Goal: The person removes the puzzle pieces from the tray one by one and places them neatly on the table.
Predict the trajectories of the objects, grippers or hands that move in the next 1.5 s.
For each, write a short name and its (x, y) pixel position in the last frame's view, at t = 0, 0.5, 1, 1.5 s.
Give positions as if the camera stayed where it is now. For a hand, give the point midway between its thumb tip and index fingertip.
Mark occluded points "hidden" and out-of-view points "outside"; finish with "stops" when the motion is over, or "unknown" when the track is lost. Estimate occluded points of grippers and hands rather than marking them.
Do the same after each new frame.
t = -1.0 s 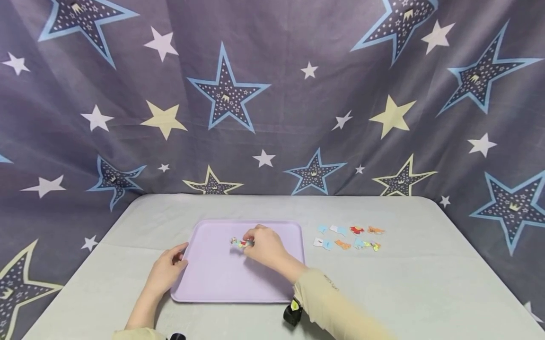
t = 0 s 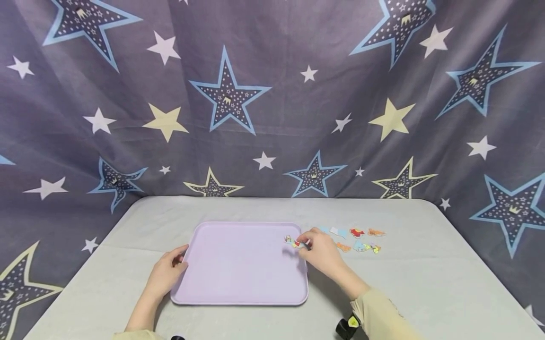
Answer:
colorful puzzle piece: (295, 243) (323, 245) (353, 245) (375, 247)
right hand: (294, 245) (323, 248) (353, 247) (376, 247)

